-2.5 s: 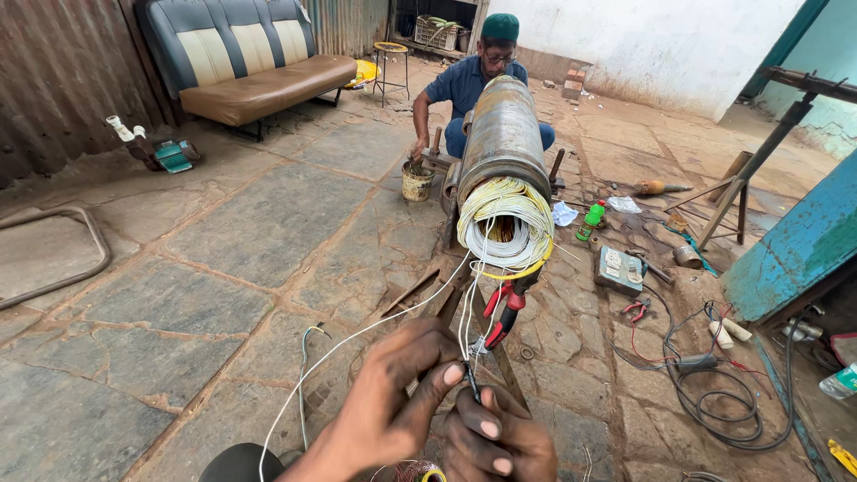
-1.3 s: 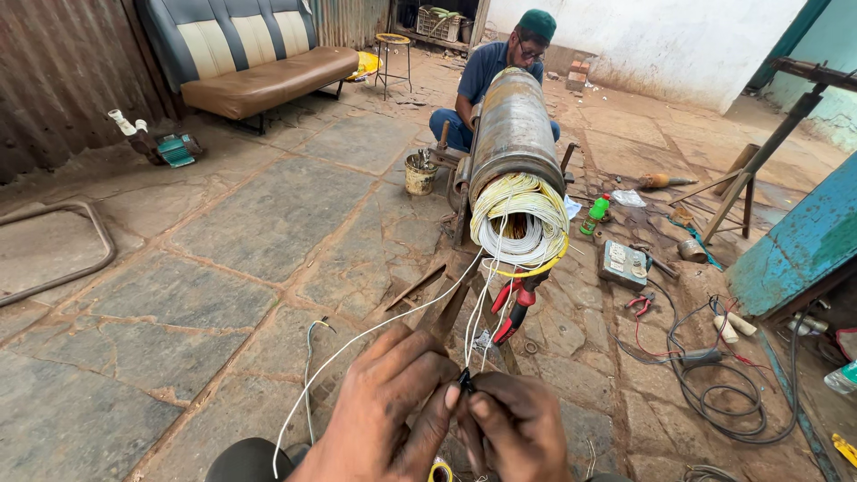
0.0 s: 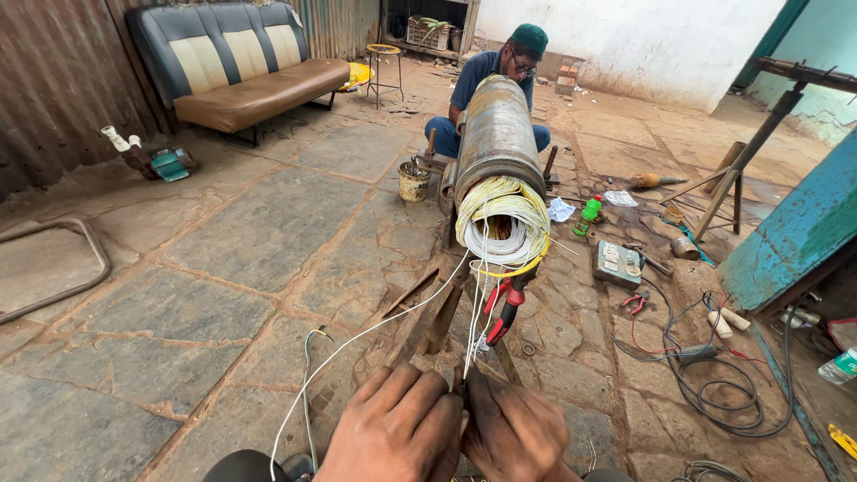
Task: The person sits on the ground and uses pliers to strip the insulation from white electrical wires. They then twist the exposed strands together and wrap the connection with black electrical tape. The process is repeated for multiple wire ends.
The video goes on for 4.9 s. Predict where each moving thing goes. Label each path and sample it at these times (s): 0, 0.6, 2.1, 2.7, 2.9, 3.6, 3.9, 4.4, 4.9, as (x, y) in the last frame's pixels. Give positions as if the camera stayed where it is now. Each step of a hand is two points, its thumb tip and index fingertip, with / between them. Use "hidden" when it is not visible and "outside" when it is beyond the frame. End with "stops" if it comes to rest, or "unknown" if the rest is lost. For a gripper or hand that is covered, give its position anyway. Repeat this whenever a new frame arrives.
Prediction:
bunch of white wire leads: (475, 325) (462, 329) (442, 328) (456, 337) (460, 340) (467, 335) (463, 329) stops
piece of black electrical tape: (463, 390) (461, 395) (428, 401) (442, 413) (449, 410) (457, 404) (452, 400) (443, 392) (444, 393)
left hand: (448, 428)/(443, 403) (452, 391)/(450, 380) (418, 411)/(423, 389) (413, 470)/(407, 461) outside (409, 428)/(401, 418) (459, 428)/(440, 413) (443, 411)/(445, 406) (439, 416)/(434, 403)
right hand: (464, 395)/(474, 373) (474, 408)/(461, 432) (473, 411)/(471, 459) (459, 387)/(442, 384) (469, 381)/(450, 387) (476, 385)/(456, 382) (470, 394)/(449, 389) (455, 396)/(447, 380) (461, 398)/(456, 390)

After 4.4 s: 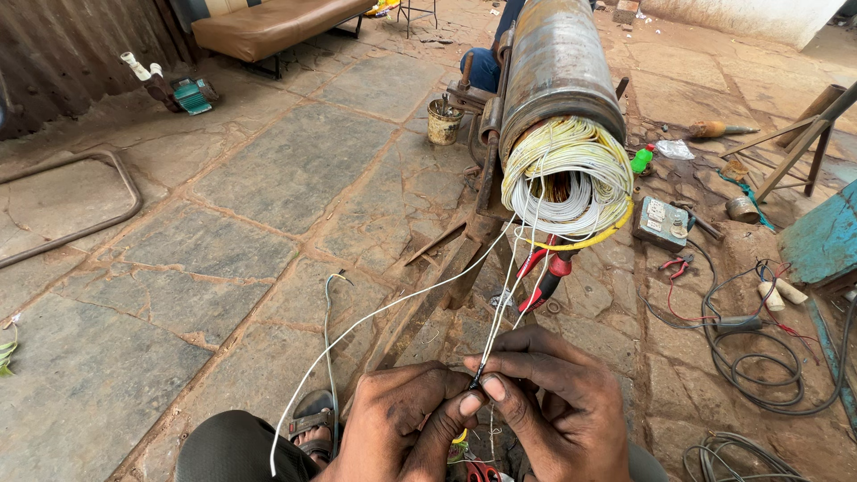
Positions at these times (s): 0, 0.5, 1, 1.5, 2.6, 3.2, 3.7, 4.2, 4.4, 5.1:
bunch of white wire leads: (501, 307) (498, 309) (493, 306) (491, 301) (497, 298) (497, 297) (497, 305) (509, 303) (510, 303) (523, 303)
left hand: (477, 401)/(478, 392) (471, 405)/(467, 391) (465, 396)/(463, 377) (460, 399)/(462, 369) (465, 401)/(465, 383) (462, 403)/(468, 375) (475, 392)/(471, 406) (480, 401)/(487, 421) (476, 401)/(485, 420) unknown
right hand: (490, 382)/(482, 363) (496, 382)/(490, 372) (485, 377)/(484, 364) (475, 373)/(480, 359) (486, 365)/(496, 361) (487, 373)/(497, 360) (495, 364)/(481, 358) (502, 361)/(480, 361) (514, 376)/(497, 371) unknown

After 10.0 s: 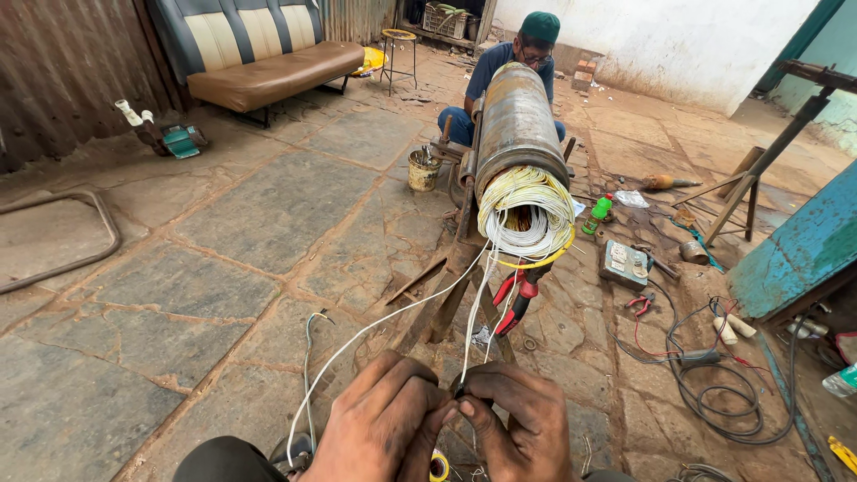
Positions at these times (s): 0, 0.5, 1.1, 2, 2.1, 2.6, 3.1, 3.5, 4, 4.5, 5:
bunch of white wire leads: (475, 316) (480, 319) (485, 320) (481, 317) (481, 316) (480, 312) (475, 312) (495, 310) (503, 314) (493, 320) (487, 318)
piece of black electrical tape: (459, 390) (463, 402) (471, 394) (468, 385) (471, 384) (457, 377) (450, 382) (467, 372) (488, 377) (487, 395) (471, 386)
left hand: (446, 406)/(437, 400) (448, 443)/(432, 432) (456, 405)/(455, 378) (461, 386)/(456, 371) (465, 385)/(461, 370) (437, 397)/(438, 377) (435, 383)/(439, 370) (452, 375)/(458, 358) (468, 374)/(480, 359) (470, 388)/(473, 383) (461, 385)/(461, 378)
right hand: (459, 398)/(466, 393) (470, 404)/(458, 396) (477, 401)/(468, 387) (489, 374)/(482, 355) (485, 375)/(482, 361) (469, 366)/(465, 360) (470, 376)/(464, 362) (471, 381)/(483, 373) (488, 390)/(492, 401) (491, 411)/(489, 412) (466, 408)/(476, 404)

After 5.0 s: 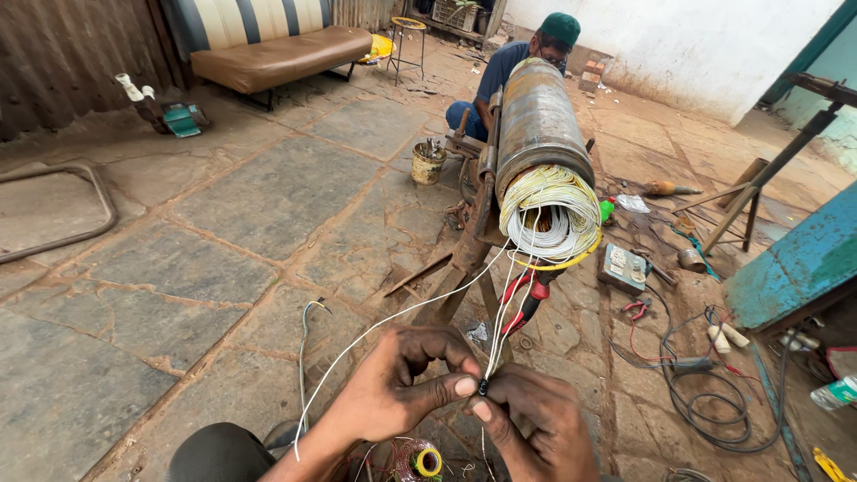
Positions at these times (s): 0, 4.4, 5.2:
right hand: (476, 409)/(485, 405) (401, 297)/(402, 291) (498, 382)/(489, 369)

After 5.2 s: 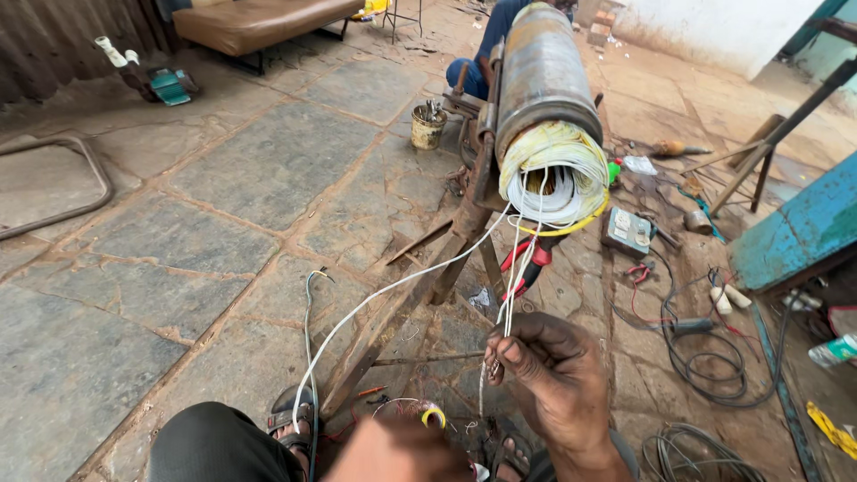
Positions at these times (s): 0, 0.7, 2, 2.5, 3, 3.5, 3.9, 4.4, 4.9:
red and black pliers: (533, 258) (533, 258) (544, 423) (546, 423) (544, 428) (539, 431) (552, 422) (566, 417) (565, 394)
bunch of white wire leads: (512, 284) (504, 290) (493, 288) (494, 287) (499, 288) (497, 287) (498, 286) (501, 287) (489, 283)
left hand: (455, 475)/(440, 462) (484, 392)/(471, 361) (464, 361)/(467, 392) (471, 365)/(468, 387) (474, 367)/(474, 377) (471, 366)/(471, 391) (472, 366)/(470, 372) (471, 365)/(462, 389) (444, 348)/(439, 385)
right hand: (513, 353)/(503, 339) (505, 350)/(494, 341) (562, 468)/(520, 429) outside/(529, 426) outside/(529, 436) outside/(519, 444) outside/(550, 429) (600, 476)/(571, 454) (604, 451)/(583, 394)

